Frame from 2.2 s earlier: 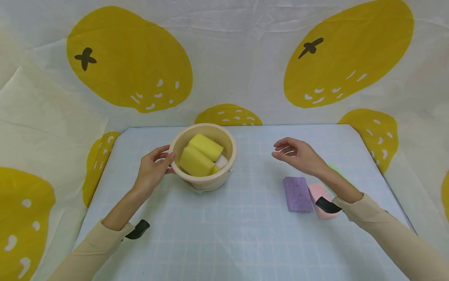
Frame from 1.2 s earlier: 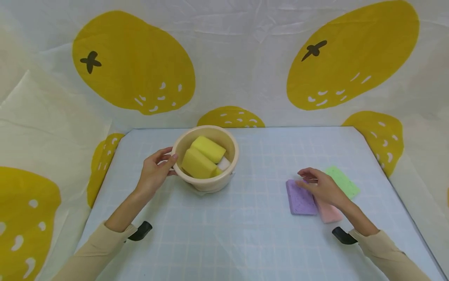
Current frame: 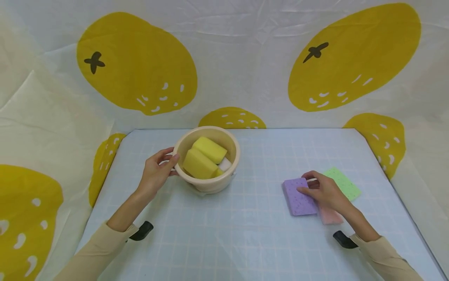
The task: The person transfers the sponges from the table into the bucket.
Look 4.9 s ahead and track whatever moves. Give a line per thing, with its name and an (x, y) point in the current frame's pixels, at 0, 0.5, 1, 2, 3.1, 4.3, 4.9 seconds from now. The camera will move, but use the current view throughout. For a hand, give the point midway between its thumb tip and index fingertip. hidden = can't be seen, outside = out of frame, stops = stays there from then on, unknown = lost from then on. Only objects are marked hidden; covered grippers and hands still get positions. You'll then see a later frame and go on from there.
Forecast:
purple sponge: (300, 197) (297, 193) (292, 181) (277, 154) (241, 131) (217, 145) (215, 150)
right hand: (302, 186) (302, 180) (298, 167) (284, 138) (246, 115) (213, 130) (212, 139)

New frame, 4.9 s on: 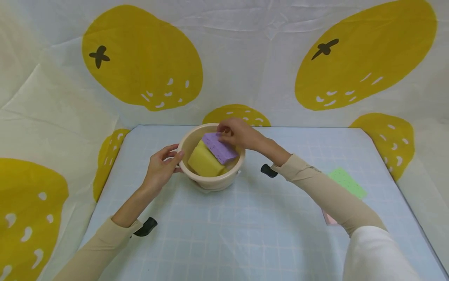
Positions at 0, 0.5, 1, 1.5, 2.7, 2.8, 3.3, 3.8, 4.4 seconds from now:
right hand: (216, 136) (231, 133) (246, 132) (265, 135) (306, 149) (309, 151) (326, 160) (346, 168) (349, 177)

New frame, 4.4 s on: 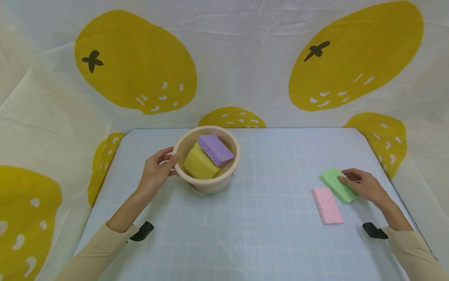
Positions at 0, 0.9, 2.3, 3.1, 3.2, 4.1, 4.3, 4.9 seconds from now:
green sponge: (340, 185) (338, 176) (304, 142) (271, 133) (264, 132) (225, 137) (217, 141) (198, 154)
right hand: (343, 176) (344, 165) (315, 131) (280, 122) (274, 121) (233, 126) (223, 129) (201, 143)

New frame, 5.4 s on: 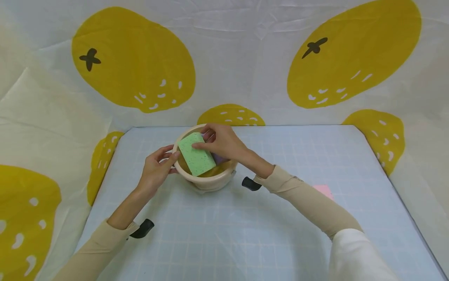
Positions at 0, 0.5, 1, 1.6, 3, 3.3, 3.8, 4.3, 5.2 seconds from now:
pink sponge: (324, 191) (324, 191) (324, 191) (324, 191) (324, 191) (324, 191) (324, 191) (327, 201) (321, 192)
right hand: (195, 142) (216, 140) (235, 140) (260, 143) (309, 167) (318, 174) (324, 185) (325, 192) (324, 178)

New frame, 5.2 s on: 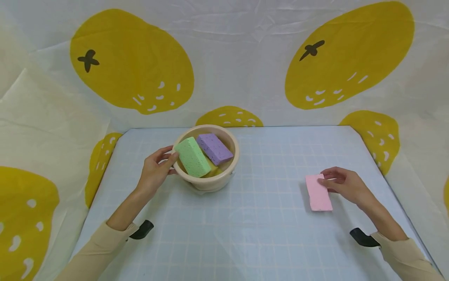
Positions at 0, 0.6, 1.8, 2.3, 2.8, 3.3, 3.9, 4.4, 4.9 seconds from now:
pink sponge: (319, 192) (311, 179) (282, 157) (265, 148) (248, 142) (226, 140) (217, 145) stops
right hand: (321, 178) (315, 164) (286, 143) (268, 132) (250, 127) (229, 125) (215, 131) (217, 135) (232, 133)

